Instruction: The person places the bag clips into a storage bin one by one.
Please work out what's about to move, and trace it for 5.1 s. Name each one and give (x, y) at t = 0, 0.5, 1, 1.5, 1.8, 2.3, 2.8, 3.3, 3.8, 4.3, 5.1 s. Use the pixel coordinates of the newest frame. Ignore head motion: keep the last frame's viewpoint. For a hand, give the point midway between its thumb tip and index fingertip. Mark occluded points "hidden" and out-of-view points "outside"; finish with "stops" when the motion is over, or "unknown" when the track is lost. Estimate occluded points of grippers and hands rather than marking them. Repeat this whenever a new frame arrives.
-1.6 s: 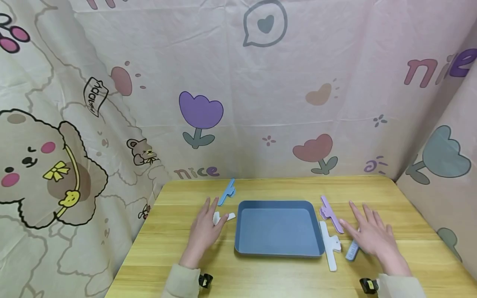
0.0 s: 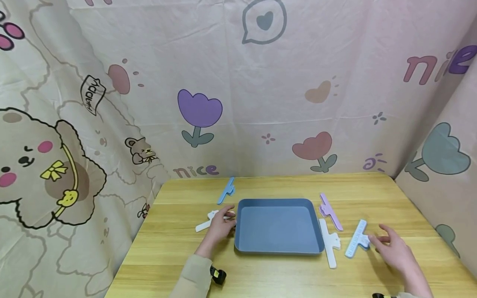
light blue bag clip: (358, 238) (358, 238) (358, 238) (358, 238) (358, 239) (355, 231) (327, 222) (298, 220) (271, 222) (254, 226) (244, 227)
right hand: (375, 230) (366, 236) (366, 239) (369, 242) (369, 242) (366, 232) (336, 221) (302, 216) (273, 218) (253, 222) (244, 225)

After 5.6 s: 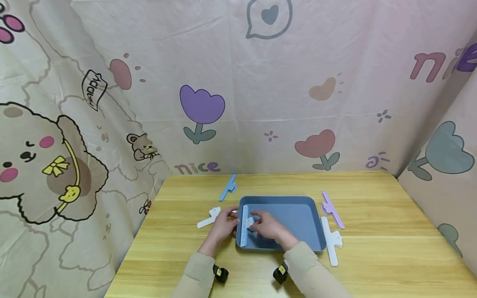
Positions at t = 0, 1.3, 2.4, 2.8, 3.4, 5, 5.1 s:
right hand: (245, 222) (302, 207) (342, 220) (342, 222) (338, 223) (323, 211) (323, 211)

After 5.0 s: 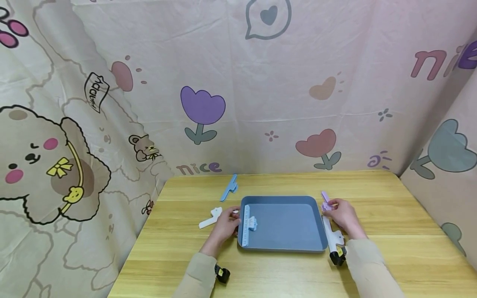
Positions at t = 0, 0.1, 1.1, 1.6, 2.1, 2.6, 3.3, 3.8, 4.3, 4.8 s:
purple bag clip: (331, 208) (331, 208) (335, 210) (329, 205) (313, 207) (294, 213) (278, 222) (266, 225) (263, 226) (262, 226)
right hand: (325, 211) (325, 211) (338, 205) (335, 202) (318, 205) (299, 211) (282, 220) (272, 223) stops

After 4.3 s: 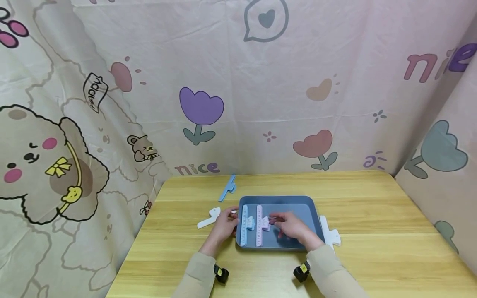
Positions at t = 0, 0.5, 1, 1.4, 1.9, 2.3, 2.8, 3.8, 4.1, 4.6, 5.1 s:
white bag clip: (329, 238) (329, 238) (329, 238) (329, 238) (329, 238) (329, 238) (329, 238) (328, 238) (329, 239) (334, 233) (334, 223)
right hand: (268, 221) (267, 221) (284, 218) (309, 213) (335, 217) (348, 222) (351, 231) (332, 235) (332, 235) (339, 229) (338, 216)

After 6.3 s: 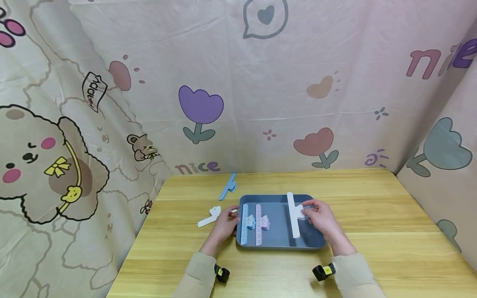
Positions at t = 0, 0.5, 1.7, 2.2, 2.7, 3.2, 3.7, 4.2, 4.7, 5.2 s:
white bag clip: (295, 214) (287, 218) (277, 225) stops
right hand: (299, 210) (291, 214) (281, 223) (278, 224) (289, 218) (303, 212) (311, 211) (315, 211) (314, 217) (315, 216)

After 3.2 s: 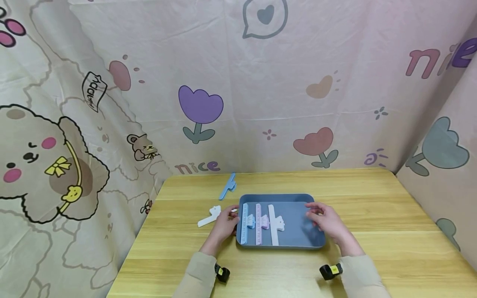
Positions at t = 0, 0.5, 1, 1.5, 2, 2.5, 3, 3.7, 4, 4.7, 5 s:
right hand: (303, 211) (311, 210) (314, 210) (314, 216) stops

